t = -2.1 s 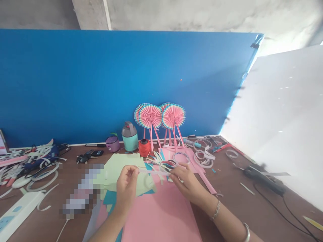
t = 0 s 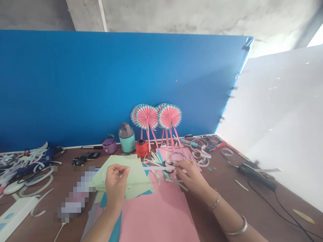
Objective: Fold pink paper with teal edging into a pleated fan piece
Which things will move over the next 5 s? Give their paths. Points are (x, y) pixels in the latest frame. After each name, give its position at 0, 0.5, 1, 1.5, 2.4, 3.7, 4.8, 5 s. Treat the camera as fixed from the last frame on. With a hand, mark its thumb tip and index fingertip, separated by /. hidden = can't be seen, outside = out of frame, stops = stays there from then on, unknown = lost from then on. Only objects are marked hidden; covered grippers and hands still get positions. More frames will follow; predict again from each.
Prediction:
white tape roll: (179, 169) (179, 168) (180, 165) (179, 158) hidden (177, 158) stops
white double-sided tape strip: (150, 168) (151, 168) (151, 168) (137, 165) (140, 170) (152, 197) (151, 194) (149, 190)
left hand: (128, 167)/(121, 168) (128, 167)/(121, 168) (127, 169)/(118, 169) (115, 168)/(102, 170) (128, 174)/(126, 172) (131, 198)/(130, 193) (129, 193)/(130, 188) (127, 190)/(128, 185)
right hand: (178, 168)/(173, 169) (178, 168)/(172, 169) (178, 166)/(172, 167) (187, 157)/(181, 158) unknown

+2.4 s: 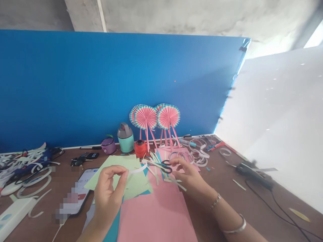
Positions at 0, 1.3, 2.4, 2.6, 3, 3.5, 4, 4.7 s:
white double-sided tape strip: (138, 170) (150, 197) (149, 194) (147, 190) (146, 189) (151, 189) (151, 191) (152, 197)
left hand: (126, 174)/(123, 172) (129, 198)/(128, 193) (127, 193)/(129, 188) (125, 190)/(127, 185) (124, 190)/(127, 192) (129, 193)/(130, 197) (127, 194)/(126, 184) (126, 198)/(125, 184)

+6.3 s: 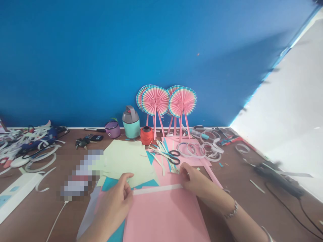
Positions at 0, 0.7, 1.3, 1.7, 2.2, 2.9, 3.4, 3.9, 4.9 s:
pink paper sheet with striped edging: (164, 216) (164, 216) (164, 216) (164, 216) (163, 218) (167, 211) (164, 202) (168, 185) (180, 208)
white double-sided tape strip: (158, 190) (157, 189) (157, 189) (157, 189) (154, 189) (156, 179) (156, 169) (164, 158) (186, 173)
left hand: (129, 191)/(134, 178) (128, 191)/(134, 179) (128, 192)/(133, 180) (125, 190)/(130, 183) (141, 200)/(145, 189) (141, 181)/(138, 189) (134, 170)/(131, 182) (145, 164)/(145, 172) (155, 183)/(154, 191)
right hand: (191, 186)/(183, 177) (191, 187)/(183, 177) (190, 187)/(180, 177) (193, 183)/(188, 180) (175, 190)/(170, 189) (170, 177)/(173, 186) (181, 164)/(187, 173) (190, 153)/(186, 156) (163, 183)/(158, 186)

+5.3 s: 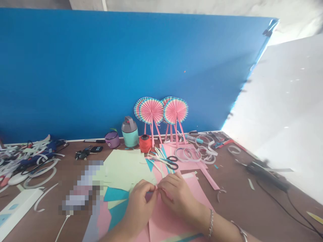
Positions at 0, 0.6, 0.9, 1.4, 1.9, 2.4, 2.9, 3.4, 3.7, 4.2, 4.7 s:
pink paper sheet with striped edging: (180, 210) (180, 210) (178, 208) (169, 203) (170, 211) (171, 213) (166, 215) (164, 217) stops
narrow teal paper strip: hidden hidden hidden hidden hidden hidden hidden hidden hidden (161, 193) (155, 185)
left hand: (155, 188)/(155, 197) (156, 188)/(156, 197) (153, 187)/(150, 197) (136, 186)/(134, 189) (135, 192)/(136, 196) (153, 204)/(162, 198) (162, 221)/(160, 227) (161, 220)/(159, 226) (161, 217)/(160, 225) (152, 202)/(162, 181) (146, 189)/(150, 188)
right hand: (163, 188)/(160, 193) (165, 189)/(159, 193) (173, 175)/(170, 178) (219, 151)/(220, 152) (184, 160)/(181, 159) (173, 172)/(173, 175) (180, 166)/(178, 166) (175, 172)/(173, 175) (172, 173)/(172, 177) (170, 196)/(170, 196) (172, 184)/(167, 182)

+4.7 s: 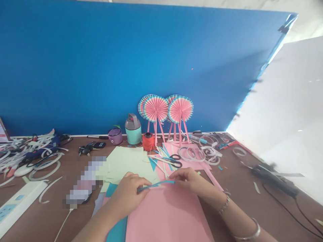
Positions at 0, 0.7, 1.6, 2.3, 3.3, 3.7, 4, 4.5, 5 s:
narrow teal paper strip: (157, 184) (159, 182) (159, 179) (151, 188) stops
left hand: (148, 187)/(153, 186) (146, 182)/(154, 173) (142, 179)/(144, 183) (130, 189)/(132, 190) (128, 190)/(130, 193) stops
right hand: (175, 183)/(169, 181) (179, 183)/(171, 183) (176, 176)/(172, 178) (171, 185)/(165, 184) (173, 185)/(165, 184) (174, 186)/(165, 184) (175, 188)/(165, 185) stops

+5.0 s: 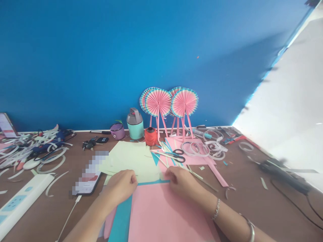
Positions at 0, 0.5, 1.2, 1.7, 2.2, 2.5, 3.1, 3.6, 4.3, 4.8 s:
narrow teal paper strip: (153, 182) (153, 182) (158, 182) (162, 182) (163, 183) (163, 183) (163, 185) (134, 192) (147, 187) (145, 188)
left hand: (132, 181)/(133, 187) (132, 182)/(131, 183) (149, 178)/(156, 178) (160, 191)/(165, 190) (157, 193)/(164, 185) (155, 195)/(166, 193) (163, 205)/(168, 199) (163, 205)/(167, 205) (160, 204)/(166, 208) (158, 204)/(161, 211)
right hand: (179, 184)/(168, 180) (178, 185)/(169, 178) (184, 167)/(179, 166) (177, 181)/(169, 185) (181, 164)/(178, 166) (177, 163)/(178, 168) (177, 162)/(177, 166) (182, 160)/(173, 156) (177, 178)/(172, 181) (175, 181)/(178, 187)

